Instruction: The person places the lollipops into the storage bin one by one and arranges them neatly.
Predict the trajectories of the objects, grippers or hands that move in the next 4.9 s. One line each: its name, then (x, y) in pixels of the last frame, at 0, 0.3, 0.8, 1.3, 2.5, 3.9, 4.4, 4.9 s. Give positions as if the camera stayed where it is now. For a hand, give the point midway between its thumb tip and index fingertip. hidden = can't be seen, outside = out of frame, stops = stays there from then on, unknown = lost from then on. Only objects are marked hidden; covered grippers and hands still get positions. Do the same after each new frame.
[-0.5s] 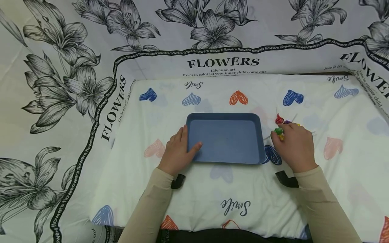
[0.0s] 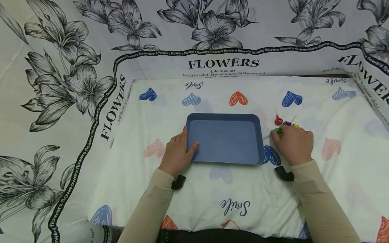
green lollipop: (278, 131) (279, 129) (274, 129) (256, 121) (210, 123) (189, 121) (191, 121) (193, 122)
right hand: (274, 133) (274, 133) (272, 129) (252, 121) (205, 122) (186, 123) (187, 123) (191, 127)

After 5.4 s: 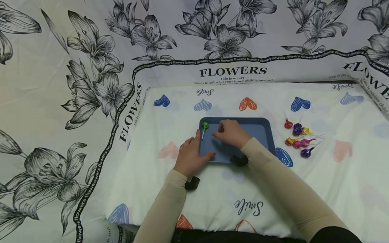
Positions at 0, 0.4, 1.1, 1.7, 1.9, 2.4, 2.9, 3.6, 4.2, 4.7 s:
yellow lollipop: (289, 142) (289, 142) (289, 142) (289, 142) (289, 142) (289, 142) (290, 139) (285, 137) (278, 128) (266, 120)
right hand: (212, 134) (224, 133) (247, 128) (264, 129) (269, 130) (280, 136) (284, 141) (277, 137) (273, 129) (261, 121)

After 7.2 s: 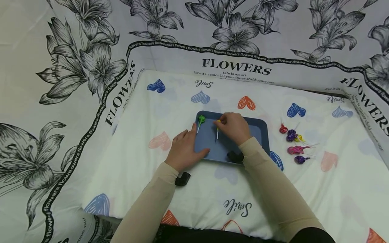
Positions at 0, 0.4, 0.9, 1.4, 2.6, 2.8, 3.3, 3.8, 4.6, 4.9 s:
yellow lollipop: (218, 122) (213, 121) stops
right hand: (213, 123) (206, 123) (205, 121) (206, 119) (204, 120) (205, 119) (210, 121) (221, 121) (241, 122) (248, 123)

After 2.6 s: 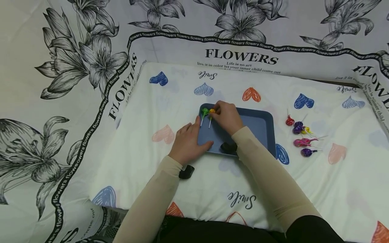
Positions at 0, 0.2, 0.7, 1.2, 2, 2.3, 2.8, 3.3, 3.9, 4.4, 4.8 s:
right hand: (207, 113) (208, 113) (214, 114) (225, 115) (245, 115) (253, 117) (266, 120) (274, 124) (289, 132) (296, 139) (299, 142)

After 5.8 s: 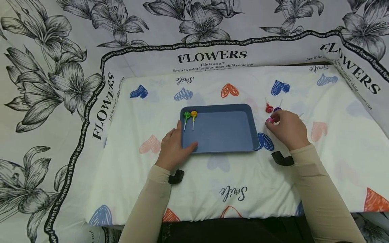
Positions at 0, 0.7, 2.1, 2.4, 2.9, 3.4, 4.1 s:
pink lollipop: (270, 121) (256, 119) (225, 115) (221, 115) (213, 114) (206, 113) (198, 113)
right hand: (265, 122) (253, 119) (222, 117) (217, 117) (209, 116) (202, 114) (195, 114)

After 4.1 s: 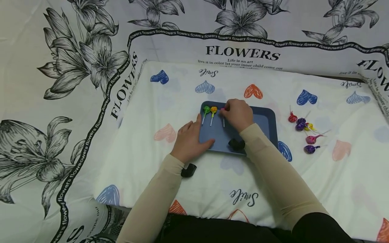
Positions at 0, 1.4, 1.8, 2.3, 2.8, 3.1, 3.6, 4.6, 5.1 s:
right hand: (218, 111) (217, 113) (217, 115) (224, 116) (237, 116) (245, 115) (258, 115) (282, 121) (300, 129)

